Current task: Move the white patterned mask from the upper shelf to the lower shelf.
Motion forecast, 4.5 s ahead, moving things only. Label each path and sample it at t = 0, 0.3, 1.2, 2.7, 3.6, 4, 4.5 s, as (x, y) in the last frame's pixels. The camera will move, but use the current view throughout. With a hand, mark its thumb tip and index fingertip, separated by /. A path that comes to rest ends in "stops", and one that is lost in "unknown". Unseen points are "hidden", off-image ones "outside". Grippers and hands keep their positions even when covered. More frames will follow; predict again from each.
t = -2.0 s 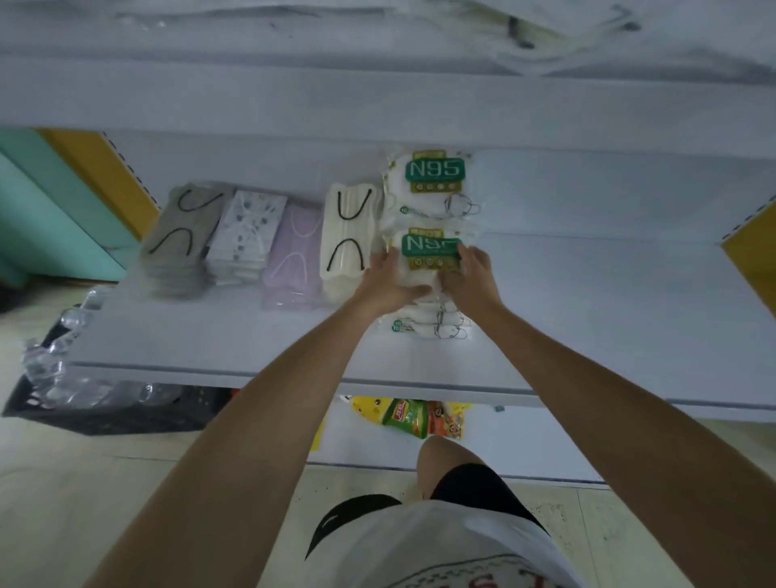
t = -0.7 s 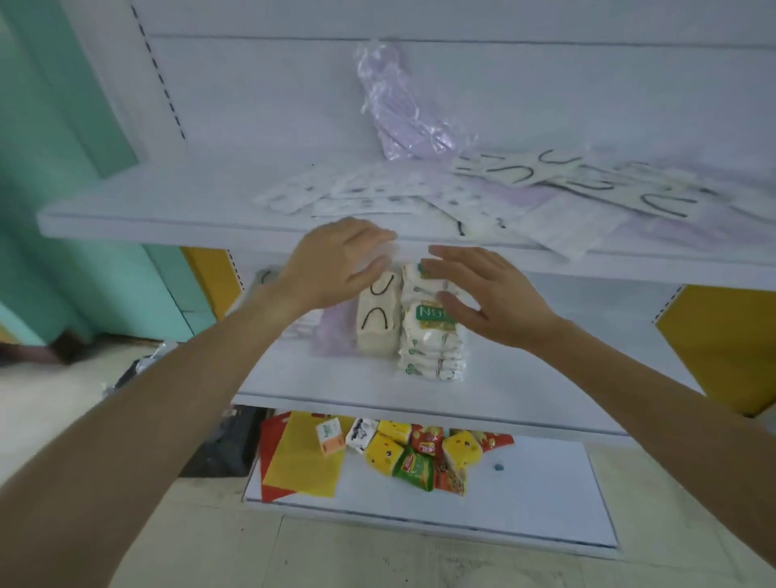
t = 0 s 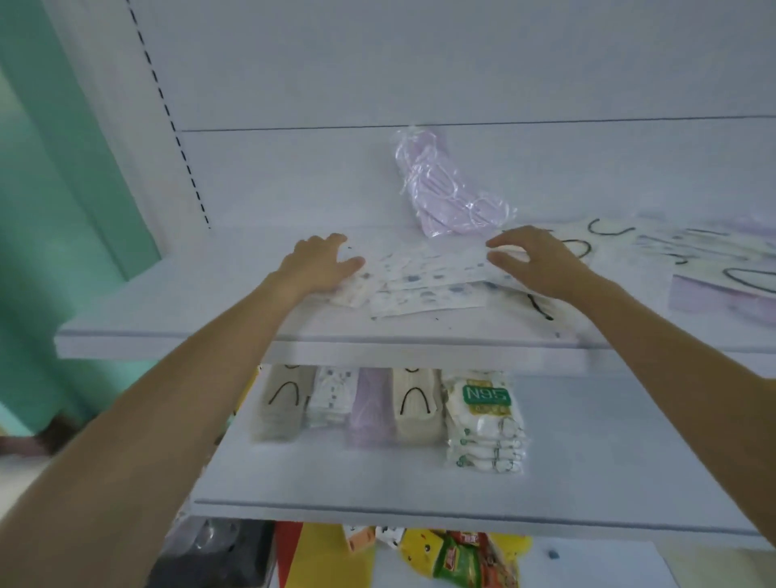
bunch of white patterned masks: (360, 281) (353, 255) (379, 202) (388, 207) (338, 204) (340, 204) (350, 207)
left hand: (360, 259)/(341, 238) (366, 266)/(354, 228) (371, 213)/(363, 195) (375, 205)/(379, 194) (327, 204)/(331, 193) (324, 221)/(322, 185) (338, 215)/(347, 198)
right hand: (490, 254)/(486, 247) (423, 237)/(426, 216) (396, 221)/(401, 218) (427, 194)/(434, 193) (463, 167)/(467, 164) (376, 254)/(383, 225) (452, 158)/(458, 163)

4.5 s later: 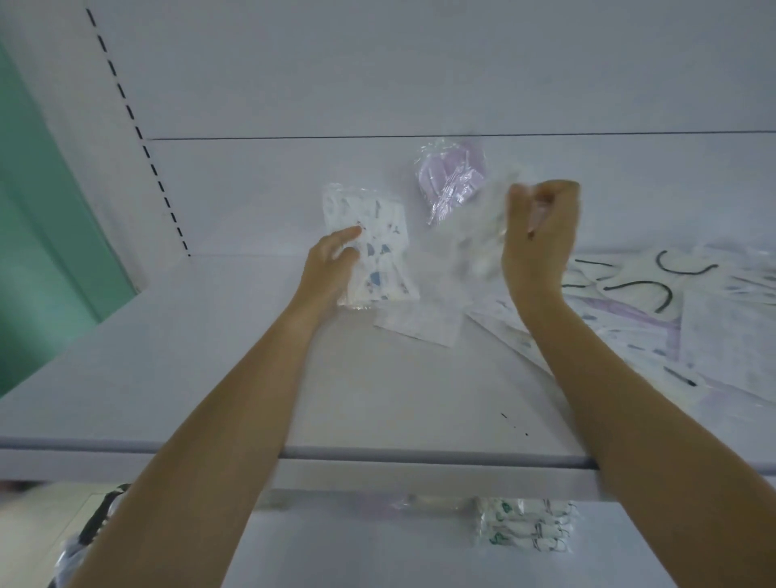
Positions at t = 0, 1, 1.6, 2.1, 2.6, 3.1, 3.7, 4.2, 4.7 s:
bunch of white patterned masks: (372, 246) (349, 242) (415, 249) (366, 247) (359, 246) (422, 263) (381, 247) (372, 243) (409, 565)
left hand: (353, 251)/(363, 228) (323, 256)/(339, 226) (396, 256)/(396, 229) (349, 255)/(346, 222) (335, 258)/(330, 207) (412, 278)/(404, 240) (369, 258)/(368, 222) (344, 265)/(295, 191) outside/(353, 465)
right hand: (517, 186)/(526, 193) (419, 312)/(415, 303) (454, 244)/(455, 233) (455, 291)/(425, 281) (472, 318)/(465, 284) (430, 263)/(451, 252) (457, 241)/(455, 233) (398, 234)/(450, 181) (446, 541)/(458, 412)

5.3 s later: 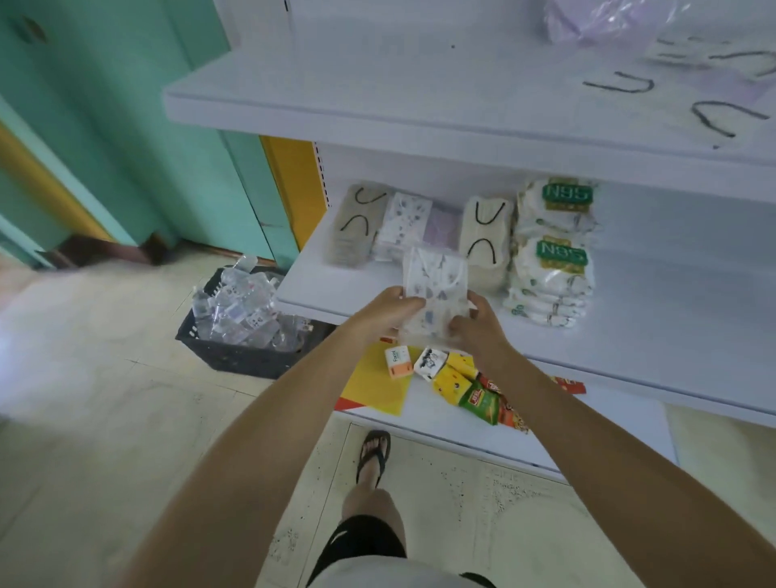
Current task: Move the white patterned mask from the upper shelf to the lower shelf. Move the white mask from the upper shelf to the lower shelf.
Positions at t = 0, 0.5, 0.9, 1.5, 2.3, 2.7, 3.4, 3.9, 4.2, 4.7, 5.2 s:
bunch of white patterned masks: (434, 291) (406, 202) (400, 214) (400, 206) hidden hidden hidden hidden hidden hidden hidden
bunch of white masks with black loops: (673, 103) (673, 103) (673, 103) (673, 103) (673, 103) (678, 99) (654, 5) (664, 60) (649, 48) (640, 2) (697, 39)
left hand: (423, 302)/(426, 299) (388, 211)/(391, 195) (388, 227)/(387, 218) (395, 233)/(402, 218) (660, 115)/(660, 98) (674, 93)/(669, 73) outside (667, 32)/(674, 29) (662, 3)/outside outside (715, 4)/outside
right hand: (452, 327)/(458, 293) (417, 225)/(423, 212) (407, 231)/(417, 221) (436, 251)/(443, 226) outside outside (756, 62)/outside (728, 42)/(759, 63) (746, 35)/(745, 26) outside outside

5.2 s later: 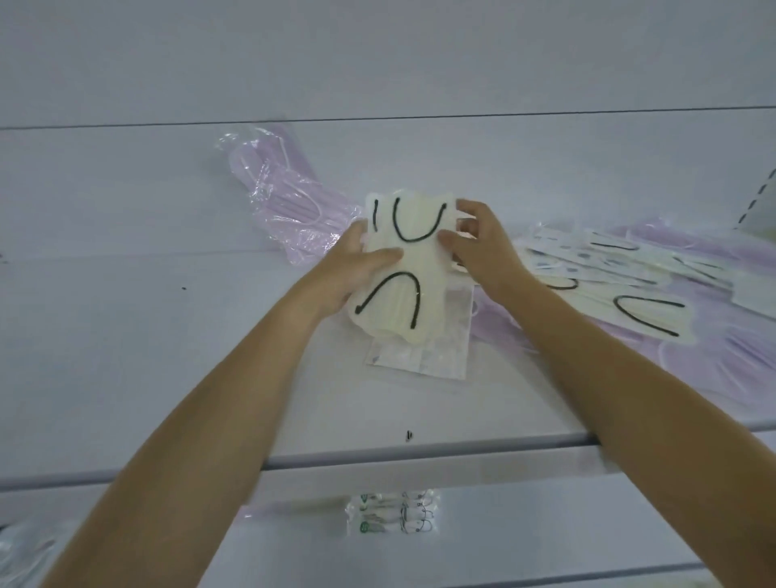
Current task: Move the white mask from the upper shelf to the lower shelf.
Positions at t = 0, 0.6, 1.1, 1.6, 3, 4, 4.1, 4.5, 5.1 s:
bunch of white masks with black loops: (404, 264) (382, 280) (407, 263) (380, 256) (379, 255) (367, 244) (365, 244) (398, 234) (396, 216)
left hand: (399, 245)/(384, 229) (370, 268)/(370, 206) (404, 225)/(399, 212) (352, 258)/(364, 214) (368, 239)/(363, 214) (332, 238)/(346, 210) (333, 237)/(339, 208) (396, 225)/(384, 204) (359, 207)/(346, 190)
right hand: (440, 231)/(451, 207) (483, 259)/(478, 255) (432, 222)/(427, 232) (476, 272)/(480, 269) (445, 266)/(458, 237) (465, 258)/(470, 264) (474, 238)/(477, 248) (424, 235)/(423, 254) (447, 225)/(449, 223)

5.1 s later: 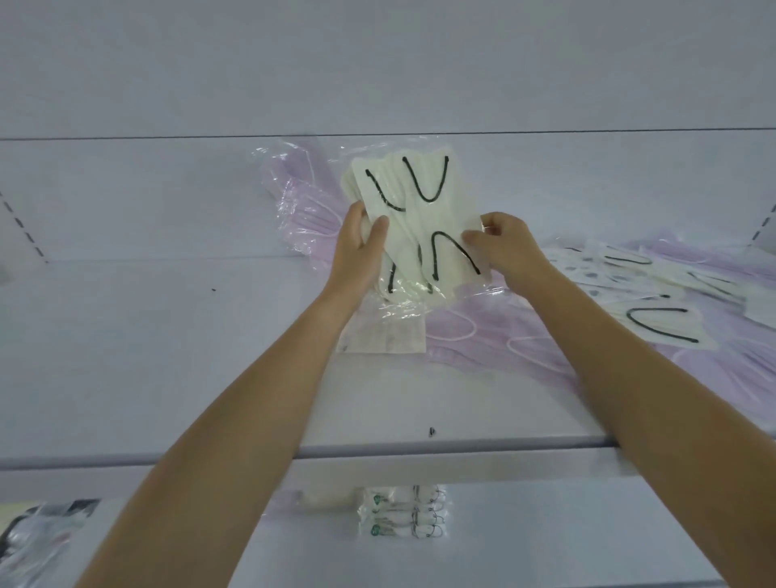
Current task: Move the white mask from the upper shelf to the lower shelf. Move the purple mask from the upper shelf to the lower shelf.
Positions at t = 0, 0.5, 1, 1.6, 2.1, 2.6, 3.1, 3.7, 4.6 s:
bunch of white masks with black loops: (418, 227) (379, 243) (295, 571) outside (293, 462) (323, 425) (327, 430) (299, 458) (334, 486)
left hand: (385, 217)/(371, 201) (330, 205)/(314, 173) outside/(248, 501) outside (272, 509)/(278, 490) (314, 449)/(311, 440) (309, 457)/(318, 446) (273, 495)/(287, 461) (377, 450)/(388, 402)
right hand: (467, 236)/(469, 234) (414, 251)/(434, 241) outside/(353, 510) outside (311, 524)/(319, 501) (330, 454)/(329, 420) (335, 461)/(339, 431) (319, 526)/(315, 477) (532, 487)/(508, 427)

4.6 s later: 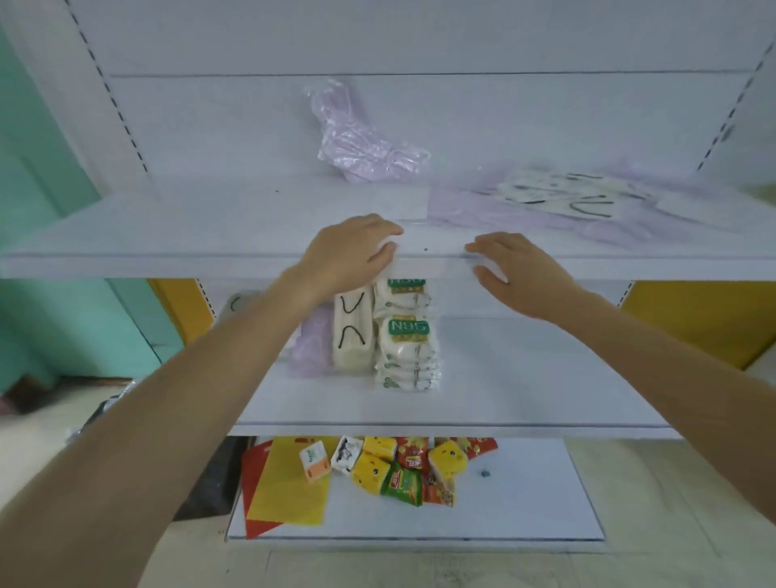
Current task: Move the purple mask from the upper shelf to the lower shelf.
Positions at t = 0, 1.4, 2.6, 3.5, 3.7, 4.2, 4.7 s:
bunch of purple masks: (467, 209) (417, 223) (433, 176) (420, 177) (420, 177) (436, 170) (409, 176)
single white mask with black loops: (564, 204) (564, 204) (491, 153) (480, 164) (523, 167) (538, 141) (538, 141)
left hand: (393, 238)/(399, 224) (442, 209)/(420, 201) (434, 150)/(428, 137) (415, 158)/(406, 161) (407, 162)/(398, 160) (420, 155)/(418, 149) (393, 170)/(400, 152)
right hand: (478, 265)/(469, 242) (457, 192)/(446, 197) (475, 141)/(479, 142) (481, 173)/(469, 148) (545, 168)/(542, 148) (458, 173)/(463, 163) (483, 193)/(491, 199)

